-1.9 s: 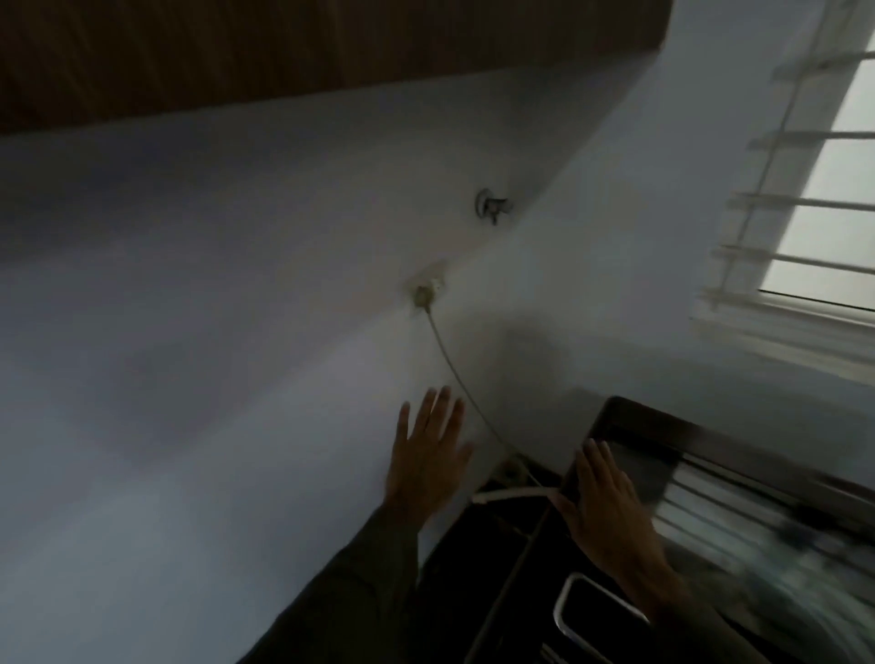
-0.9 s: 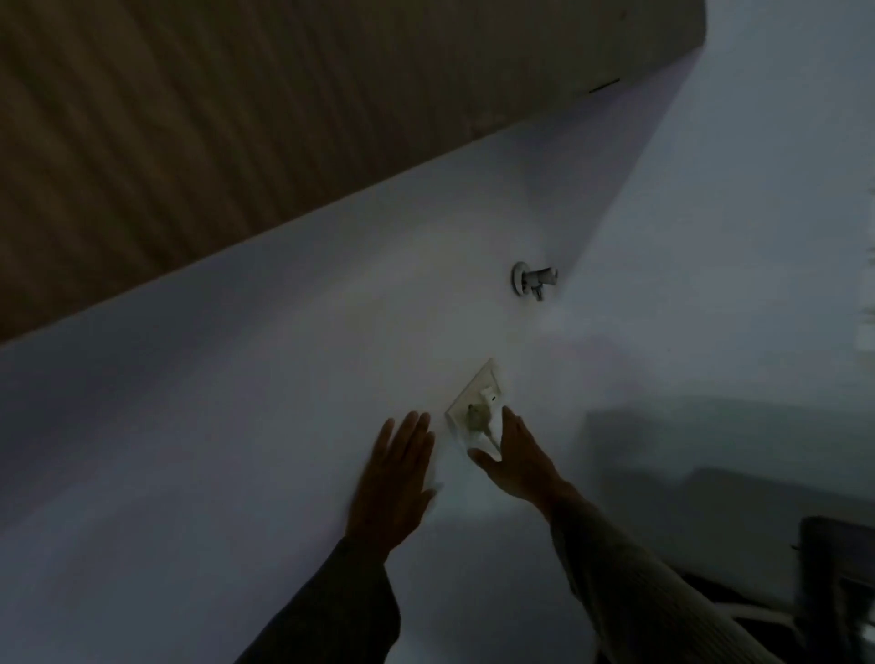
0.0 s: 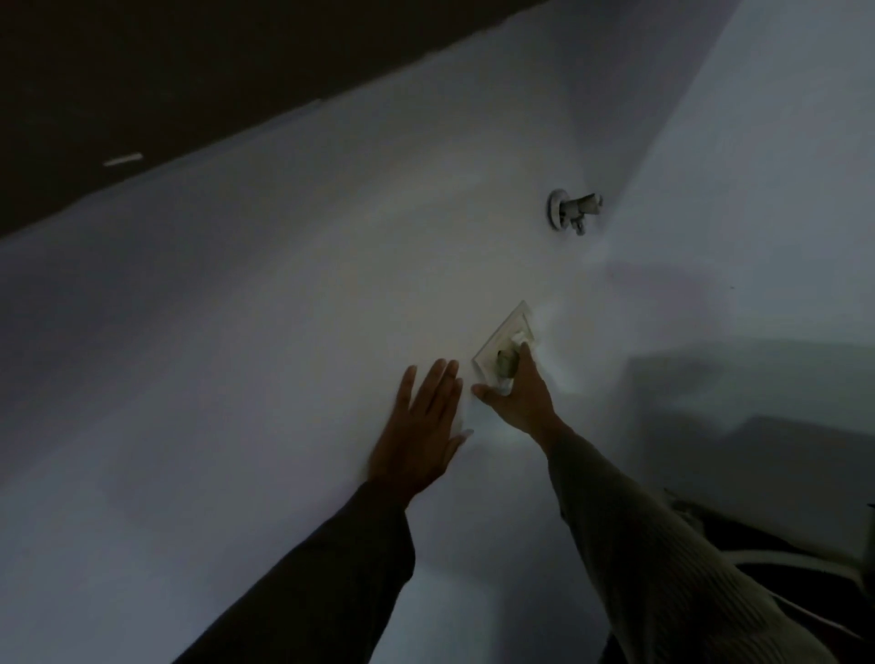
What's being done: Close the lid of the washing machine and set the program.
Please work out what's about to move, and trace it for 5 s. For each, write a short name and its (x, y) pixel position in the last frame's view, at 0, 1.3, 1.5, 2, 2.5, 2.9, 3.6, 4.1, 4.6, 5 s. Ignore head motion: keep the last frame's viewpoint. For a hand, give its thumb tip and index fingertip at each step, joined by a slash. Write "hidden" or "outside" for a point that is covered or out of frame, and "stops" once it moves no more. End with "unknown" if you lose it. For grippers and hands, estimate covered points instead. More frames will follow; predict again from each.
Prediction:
left hand: (470, 426)/(453, 376) outside/(822, 596) outside unknown
right hand: (471, 390)/(517, 345) outside outside unknown

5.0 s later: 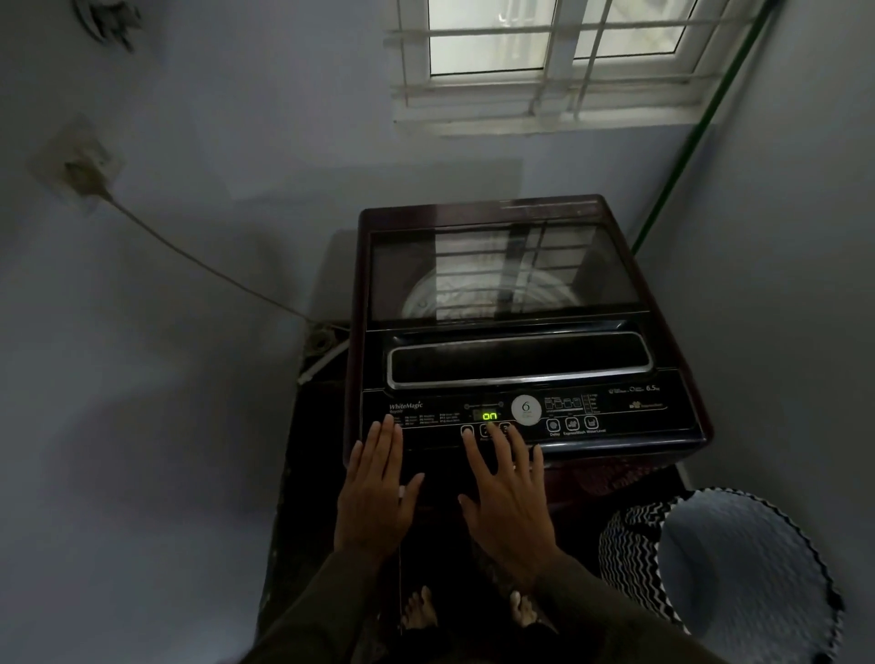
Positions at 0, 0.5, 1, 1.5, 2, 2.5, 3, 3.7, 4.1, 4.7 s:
left hand: (418, 474)/(395, 431) (410, 439)/(393, 406) stops
right hand: (459, 502)/(472, 434) (462, 505)/(472, 436) (469, 497)/(477, 439) (473, 504)/(482, 442) (469, 517)/(481, 440) (473, 513)/(482, 435) (468, 517)/(476, 437) (475, 519)/(480, 441) (479, 523)/(479, 443) (479, 504)/(477, 435)

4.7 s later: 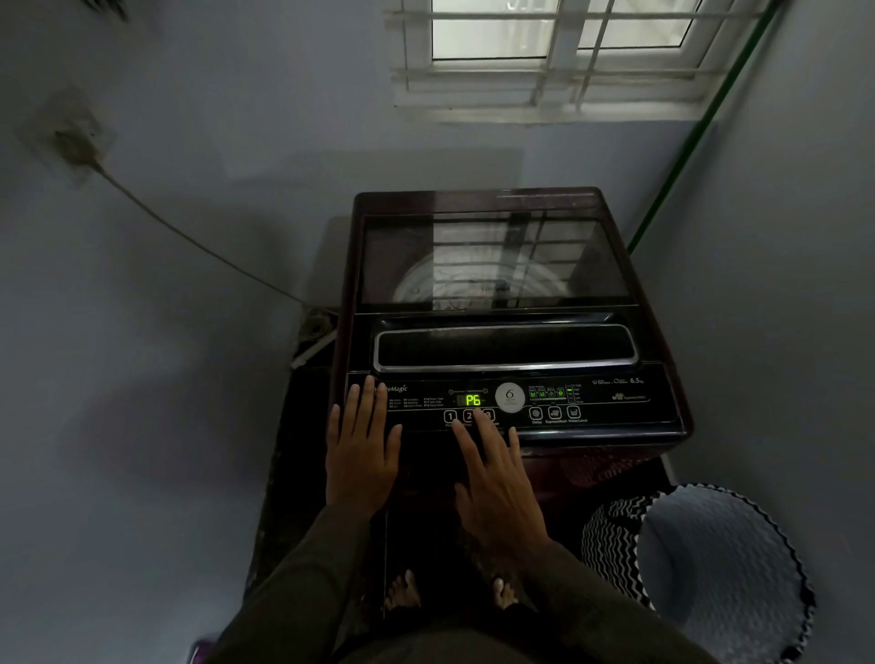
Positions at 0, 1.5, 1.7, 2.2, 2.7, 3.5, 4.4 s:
right hand: (458, 488)/(459, 420) (503, 480)/(516, 425) (514, 486)/(528, 426) (522, 485)/(531, 424) (521, 474)/(530, 418) (541, 477)/(548, 423) (536, 476)/(547, 421)

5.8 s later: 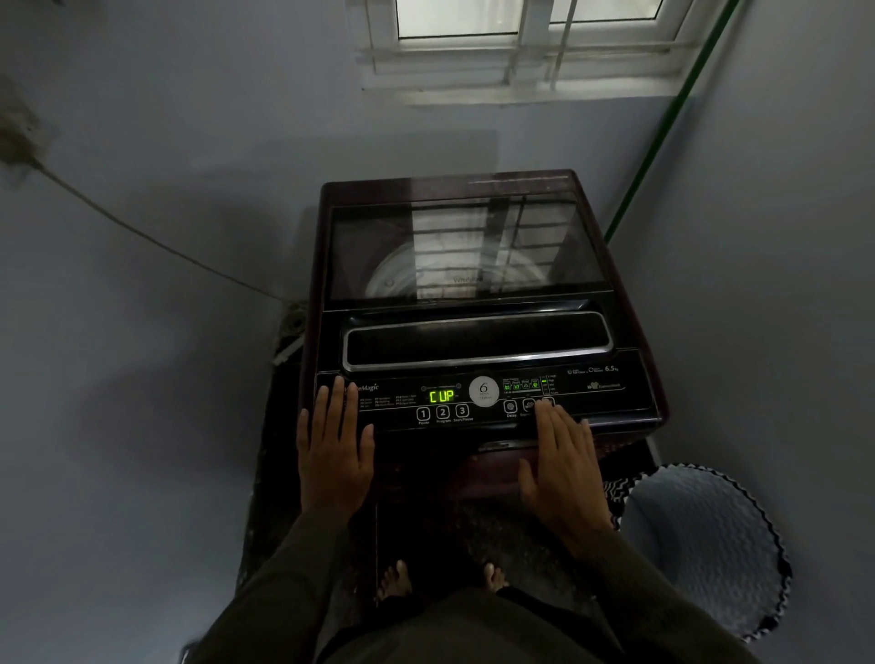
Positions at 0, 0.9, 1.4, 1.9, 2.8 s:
right hand: (522, 463)/(541, 406) (519, 469)/(539, 409) (502, 477)/(522, 413) (477, 475)/(468, 416) (474, 470)/(468, 413)

